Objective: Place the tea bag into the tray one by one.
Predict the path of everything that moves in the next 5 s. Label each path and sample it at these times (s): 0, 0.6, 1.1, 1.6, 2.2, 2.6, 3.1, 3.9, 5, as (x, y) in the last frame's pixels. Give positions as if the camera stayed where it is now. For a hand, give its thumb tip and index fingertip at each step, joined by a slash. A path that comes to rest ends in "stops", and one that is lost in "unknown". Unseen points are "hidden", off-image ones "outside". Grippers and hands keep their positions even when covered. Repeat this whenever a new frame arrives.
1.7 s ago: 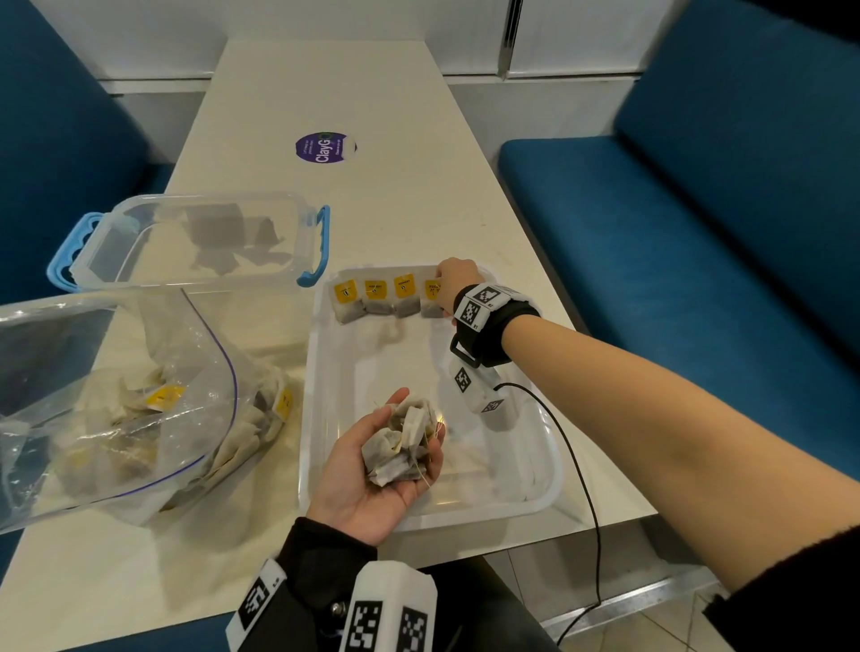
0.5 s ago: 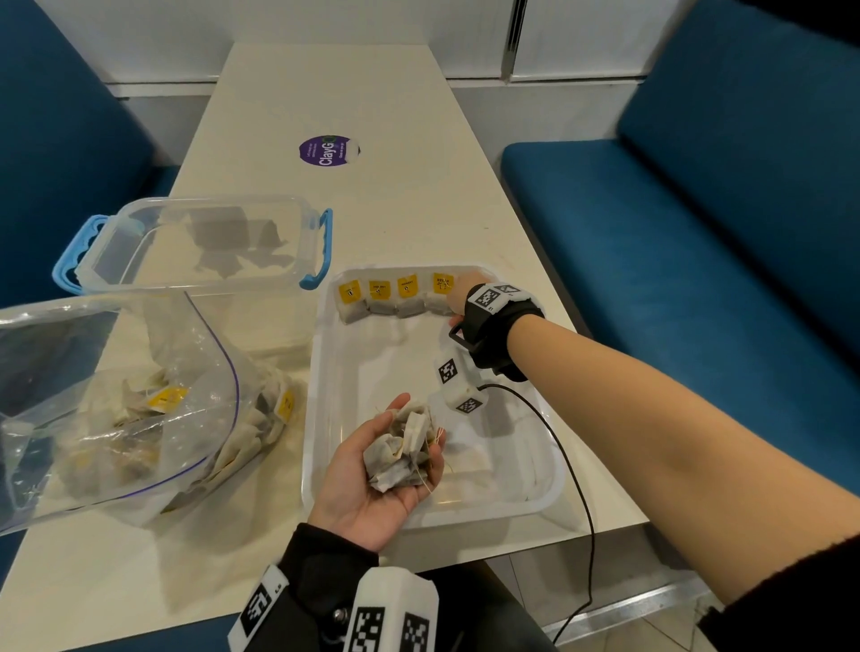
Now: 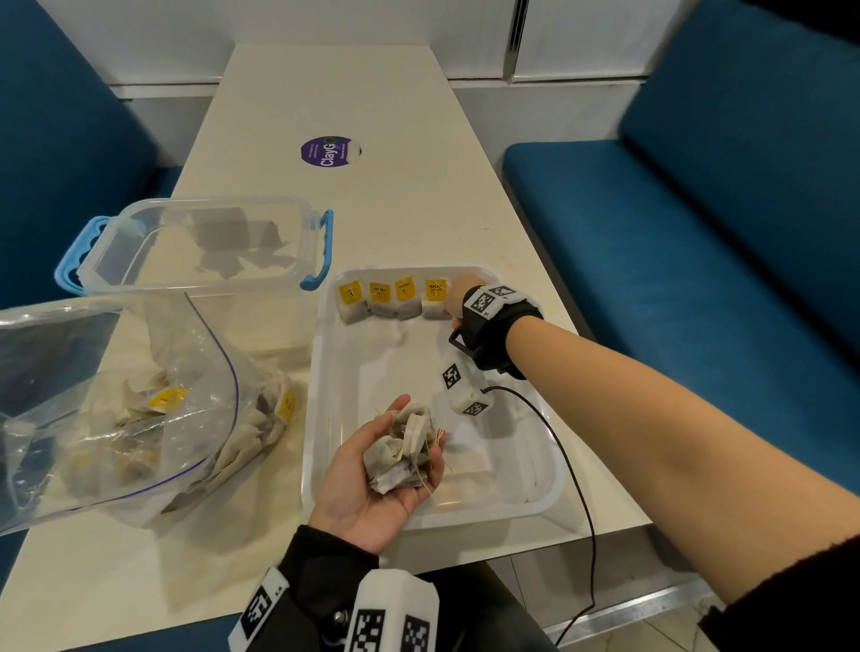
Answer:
bunch of tea bags: (400, 452) (408, 450) (405, 451) (404, 450) (403, 447) (400, 451) (396, 415) (413, 407) (410, 438)
tea bag with yellow tag: hidden hidden hidden hidden hidden hidden hidden (425, 347) (479, 294)
left hand: (400, 411)/(418, 390) (405, 408)/(424, 390) (406, 409)/(424, 387) (404, 407)/(422, 386) (401, 406)/(420, 384) (401, 406)/(418, 386) (396, 374)/(426, 372) (412, 368)/(446, 355) (409, 402)/(423, 384)
right hand: (449, 316)/(457, 320) (433, 307)/(453, 316) (421, 327)/(410, 330) (418, 327)/(401, 321) (415, 330)/(385, 312) (396, 323)/(391, 323) (402, 425)/(388, 397) (425, 321)/(434, 327) (477, 279)/(476, 276)

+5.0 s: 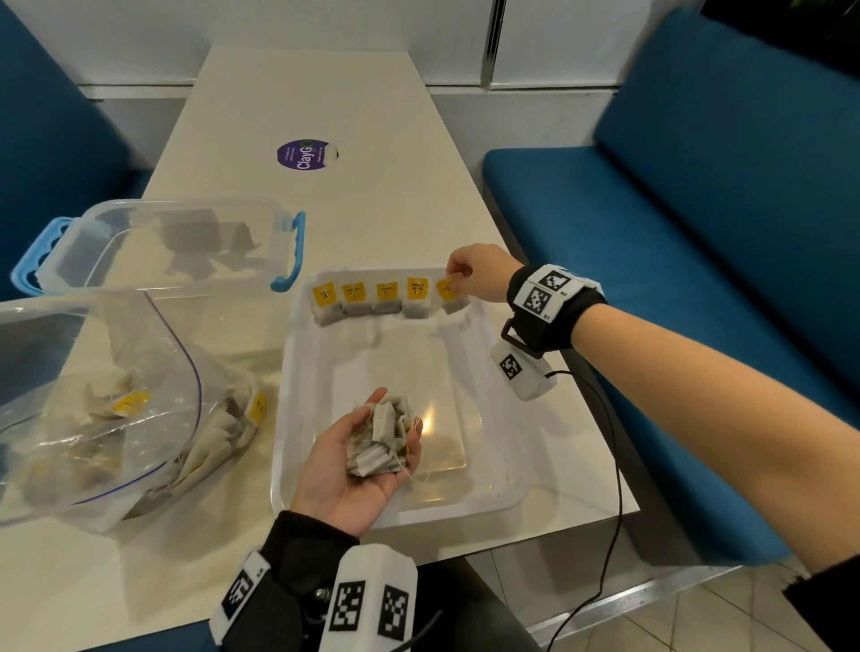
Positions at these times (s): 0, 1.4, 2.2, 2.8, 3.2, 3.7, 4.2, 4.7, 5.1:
bunch of tea bags: (380, 437) (372, 457) (371, 455) (357, 438) (331, 449) (326, 447) (317, 435) stops
tea bag with yellow tag: (451, 294) (440, 321) (440, 301) (426, 311) stops
left hand: (379, 402)/(394, 383) (371, 419)/(391, 396) (369, 415)/(391, 394) (348, 398)/(370, 380) (319, 395)/(347, 398) (314, 399)/(339, 394) (304, 400)/(332, 380) (301, 394)/(334, 373) (303, 393)/(332, 384)
right hand: (449, 280)/(448, 277) (439, 303)/(435, 296) (445, 292)/(447, 282) (377, 296)/(387, 289) (316, 428)/(304, 414) (328, 424)/(307, 410) (315, 424)/(296, 390) (302, 388)/(297, 387) (305, 418)/(266, 396)

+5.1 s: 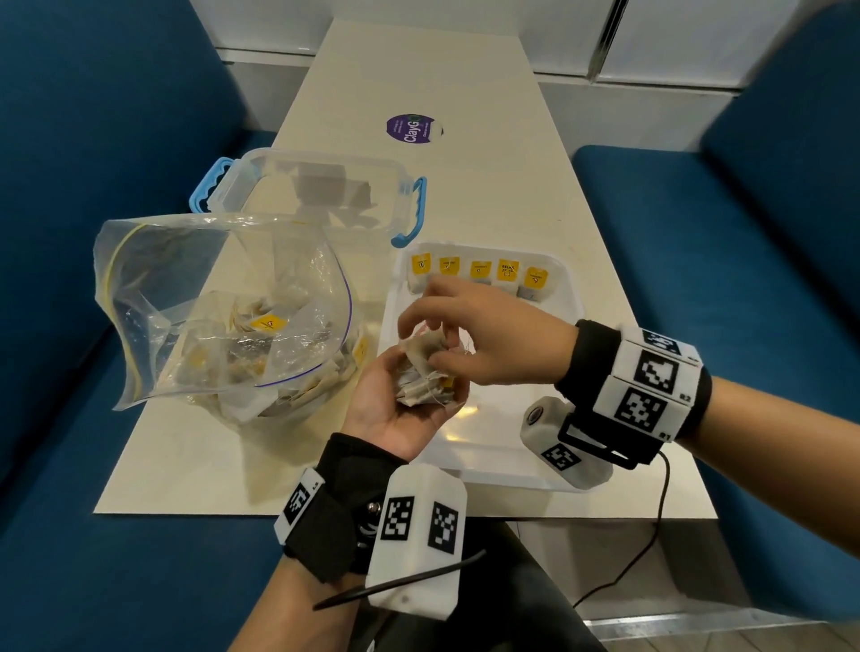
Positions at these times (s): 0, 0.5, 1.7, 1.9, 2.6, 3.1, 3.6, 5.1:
bunch of tea bags: (425, 372) (427, 371) (432, 376) (432, 380) (436, 392) (440, 395) stops
tea bag with yellow tag: hidden (421, 350) (449, 297) (439, 272) (442, 289) (423, 292) (420, 284) (419, 285)
left hand: (419, 337)/(448, 333) (421, 330)/(443, 317) (428, 345)/(443, 330) (429, 352)/(443, 339) (429, 361)/(446, 348) (433, 365)/(451, 349) stops
right hand: (428, 355)/(396, 331) (434, 350)/(426, 346) (452, 276)/(441, 278) (437, 246)/(424, 246) (447, 271)/(446, 270) (426, 280)/(420, 275) (425, 266)/(422, 264) (436, 309)/(441, 314)

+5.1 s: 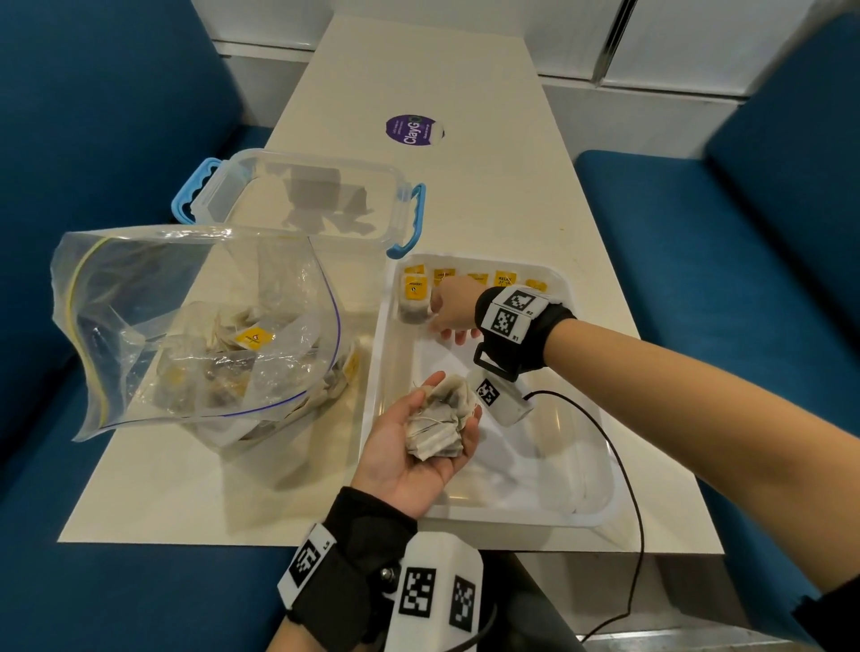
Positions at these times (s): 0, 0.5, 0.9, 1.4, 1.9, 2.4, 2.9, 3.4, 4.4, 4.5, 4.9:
bunch of tea bags: (439, 419) (421, 396) (420, 399) (426, 400) (425, 396) (431, 399) (437, 394) (432, 395) (420, 390) (419, 387) (421, 400)
tea bag with yellow tag: hidden hidden hidden hidden hidden hidden (432, 366) (438, 360) (458, 338) (476, 314) (478, 296)
left hand: (432, 384)/(453, 370) (411, 356)/(443, 345) (416, 355)/(445, 350) (417, 353)/(449, 346) (411, 347)/(453, 342) (402, 337)/(454, 345) (410, 337)/(454, 330) (408, 336)/(444, 327) (392, 339)/(417, 342) (394, 342)/(417, 345) (399, 354)/(422, 358)
right hand: (433, 323)/(438, 327) (424, 399)/(413, 373) (423, 404)/(408, 399) (414, 399)/(406, 391) (434, 388)/(423, 378) (405, 375)/(415, 380) (444, 341)/(416, 336) (424, 332)/(432, 326) (467, 302)/(469, 303) (479, 289)/(470, 285) (477, 271)/(472, 272)

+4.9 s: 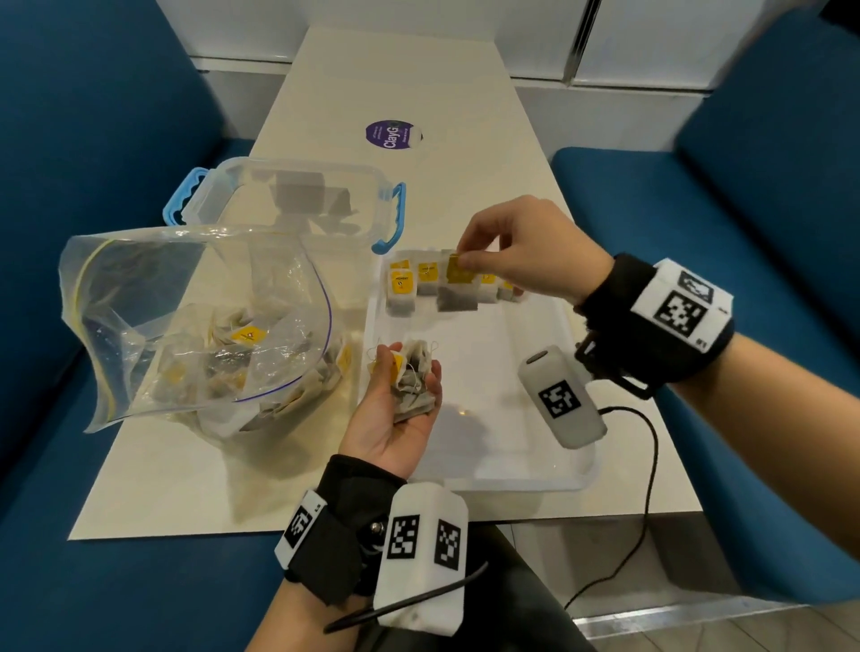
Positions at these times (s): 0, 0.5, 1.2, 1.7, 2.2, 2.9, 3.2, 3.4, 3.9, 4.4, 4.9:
bunch of tea bags: (411, 382) (414, 389) (422, 402) (424, 402) (424, 401) (441, 397) (446, 397) (442, 393) (444, 391) (431, 385) (423, 392)
tea bag with yellow tag: (458, 281) (446, 267) (431, 288) stops
tea bag with yellow tag: hidden hidden hidden hidden hidden (428, 375) (434, 371) (436, 363) (447, 363) (460, 310) (456, 281)
left hand: (388, 341)/(410, 342) (388, 348)/(411, 350) (399, 360)/(420, 360) (399, 359)/(421, 361) (400, 358)/(423, 360) (411, 351)/(449, 347) (413, 347)/(456, 338) (410, 342)/(452, 335) (433, 342)/(455, 341) (430, 356)/(437, 350) (416, 362)/(424, 359)
right hand: (455, 257)/(451, 259) (450, 242)/(443, 244) (436, 273)/(430, 275) (433, 279)/(425, 275) (441, 279)/(425, 268) (421, 367)/(416, 355) (430, 361)/(419, 340) (429, 344)/(428, 340) (442, 357)/(439, 341) (462, 296)/(452, 293) (454, 262)/(450, 260)

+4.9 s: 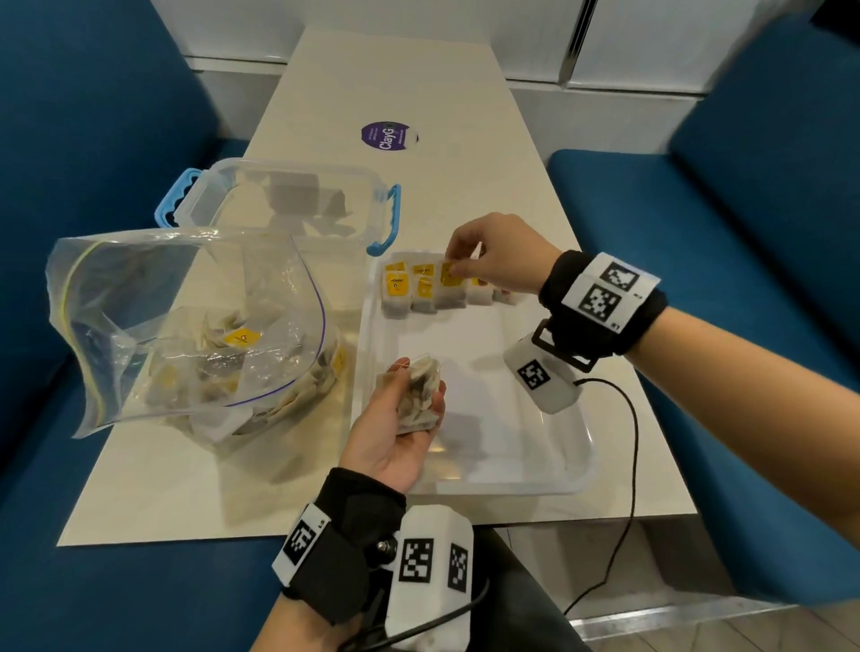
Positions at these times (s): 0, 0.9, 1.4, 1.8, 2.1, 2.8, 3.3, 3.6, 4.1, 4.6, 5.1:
bunch of tea bags: (418, 395) (422, 407) (425, 407) (421, 406) (424, 397) (451, 382) (465, 369) (470, 373) (468, 376) (464, 382) (457, 388)
tea bag with yellow tag: hidden hidden hidden hidden hidden hidden (477, 342) (483, 351) (490, 346) (495, 301) (497, 289)
left hand: (411, 365)/(419, 361) (415, 375)/(424, 368) (417, 374)/(426, 367) (416, 373)/(424, 366) (409, 361)/(426, 353) (434, 347)/(461, 338) (451, 342)/(474, 324) (453, 343)/(479, 325) (463, 337)/(489, 331) (459, 345)/(478, 331) (454, 353)/(473, 339)
right hand: (449, 264)/(445, 263) (466, 280)/(456, 281) (461, 275)/(452, 276) (463, 276)/(452, 268) (437, 269)/(437, 265) (444, 338)/(446, 341) (479, 337)/(484, 307) (495, 365)/(473, 349) (485, 320)/(480, 316) (504, 278)/(500, 283) (505, 273)/(497, 265)

